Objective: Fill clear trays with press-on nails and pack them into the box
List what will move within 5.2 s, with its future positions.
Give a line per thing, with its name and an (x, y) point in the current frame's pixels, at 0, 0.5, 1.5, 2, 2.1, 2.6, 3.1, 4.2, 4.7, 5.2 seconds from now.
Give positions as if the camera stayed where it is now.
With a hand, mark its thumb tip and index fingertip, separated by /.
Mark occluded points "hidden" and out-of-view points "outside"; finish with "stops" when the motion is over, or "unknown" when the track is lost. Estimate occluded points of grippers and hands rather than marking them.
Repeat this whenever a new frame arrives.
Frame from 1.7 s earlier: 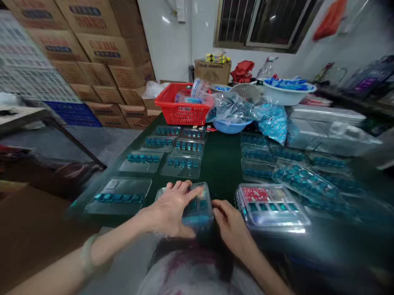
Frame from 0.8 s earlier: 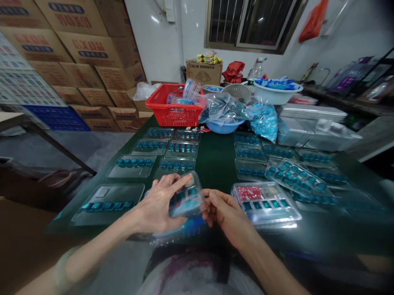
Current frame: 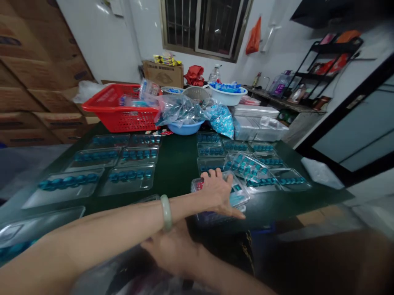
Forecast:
clear tray with red packet and blue file: hidden (128, 232) (131, 209) (175, 167) (179, 167) (180, 171) stops
small pale green adhesive tabs: hidden hidden hidden (150, 202) (150, 202) (150, 202) (150, 202) (150, 212) (147, 211) (139, 208)
left hand: (248, 220)/(234, 174) (136, 256)/(148, 193) (118, 233)/(132, 189) (177, 182)/(175, 159) (183, 182)/(180, 160) (184, 175)/(178, 158) (124, 255)/(141, 201) (145, 211)/(146, 214) (140, 213)/(145, 217) (133, 210)/(133, 215)

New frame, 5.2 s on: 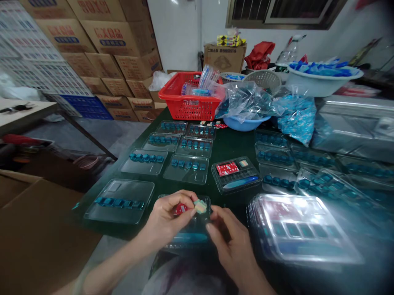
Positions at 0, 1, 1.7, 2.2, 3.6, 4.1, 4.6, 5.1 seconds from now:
small pale green adhesive tabs: (200, 206) (204, 215) (203, 222) (205, 220) (208, 215) (208, 214) (209, 215) (207, 219)
left hand: (197, 209)/(196, 213) (202, 215)/(206, 219) (201, 219)/(209, 220) (204, 230)/(208, 218) (207, 222)/(210, 212) (204, 226)/(213, 212) (204, 226)/(214, 214) (202, 219)/(210, 226)
right hand: (212, 226)/(209, 210) (208, 222)/(203, 210) (213, 226)/(210, 226) (213, 225)/(211, 220) (213, 225)/(212, 223) (212, 222)/(212, 218) (211, 223)/(212, 221) (211, 221)/(212, 222)

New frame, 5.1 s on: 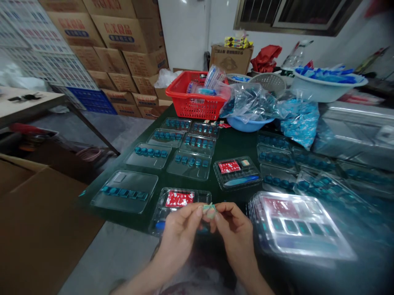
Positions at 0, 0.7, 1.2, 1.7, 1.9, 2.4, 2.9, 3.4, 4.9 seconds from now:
small pale green adhesive tabs: (209, 211) (208, 213) (209, 211) (210, 209) (215, 209) (208, 213) (203, 218) (203, 217) (205, 200)
left hand: (205, 209)/(212, 217) (204, 203)/(206, 213) (206, 207)/(212, 217) (207, 215)/(217, 205) (210, 224)/(221, 208) (208, 213)/(213, 209) (206, 218)/(206, 218) (204, 216)/(206, 215) (205, 196)/(205, 200)
right hand: (213, 212)/(214, 213) (212, 214)/(215, 217) (212, 218)/(213, 216) (214, 217)/(214, 215) (214, 216)/(217, 214) (213, 218)/(211, 215) (210, 219)/(207, 218) (205, 227)/(201, 216) (208, 228)/(198, 223)

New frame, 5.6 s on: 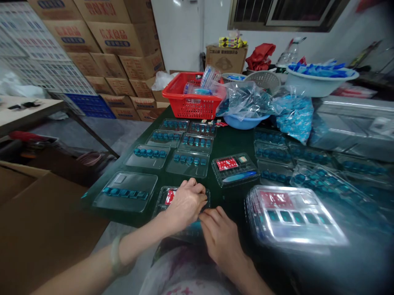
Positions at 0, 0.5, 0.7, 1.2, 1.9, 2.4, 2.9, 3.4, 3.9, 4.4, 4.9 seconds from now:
clear tray with red packet and blue file: (181, 211) (181, 211) (181, 211) (181, 211) (181, 211) (181, 211) (181, 211) (181, 211) (188, 209) (192, 205) (191, 206)
left hand: (205, 199)/(203, 208) (201, 210)/(206, 198) (203, 205)/(208, 200) (230, 156)/(236, 155) (199, 128)/(199, 127) (204, 123)/(202, 122) (232, 144)/(231, 142) (196, 223)/(205, 181) (184, 235)/(203, 191) (190, 236)/(199, 190) (189, 224)/(200, 190)
right hand: (207, 223)/(198, 219) (207, 224)/(198, 221) (211, 224)/(201, 218) (221, 225)/(215, 218) unknown

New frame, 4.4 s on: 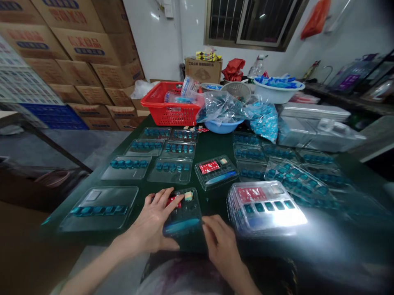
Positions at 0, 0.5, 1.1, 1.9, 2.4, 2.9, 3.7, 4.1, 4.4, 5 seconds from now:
clear tray with red packet and blue file: (175, 213) (175, 215) (176, 213) (184, 199) (184, 199) (184, 199) (178, 211) (175, 218) (177, 216) (181, 207)
clear lid with teal nails: (295, 178) (295, 178) (295, 178) (295, 178) (285, 173) (288, 174) (149, 197) (135, 193) (182, 198) (181, 206)
left hand: (174, 246)/(182, 197) (174, 234)/(183, 197) (173, 235)/(182, 195) unknown
right hand: (208, 228)/(199, 222) (207, 226)/(199, 220) (208, 230)/(203, 217) (310, 190)/(305, 185) (299, 186)/(297, 165) (323, 179)/(316, 165) (160, 223)/(150, 195) (196, 234)/(194, 206) (206, 240)/(200, 223) (210, 239)/(204, 225)

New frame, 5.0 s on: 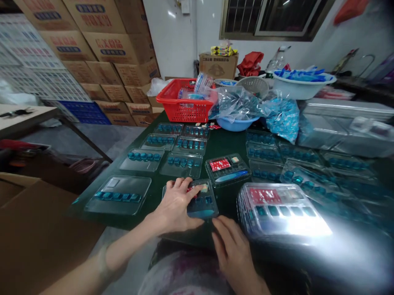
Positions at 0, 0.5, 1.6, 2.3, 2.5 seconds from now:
clear tray with red packet and blue file: (191, 201) (193, 202) (191, 210) (230, 193) (292, 203)
clear lid with teal nails: (191, 199) (192, 200) (192, 208) (227, 190) (286, 197)
left hand: (201, 220)/(204, 187) (204, 225)/(207, 186) (204, 233)/(207, 195) (234, 215)/(246, 171) (298, 225)/(305, 178)
right hand: (219, 236)/(213, 221) (220, 233)/(214, 219) (212, 237)/(214, 248) (254, 267)/(251, 271) (269, 265)/(260, 249)

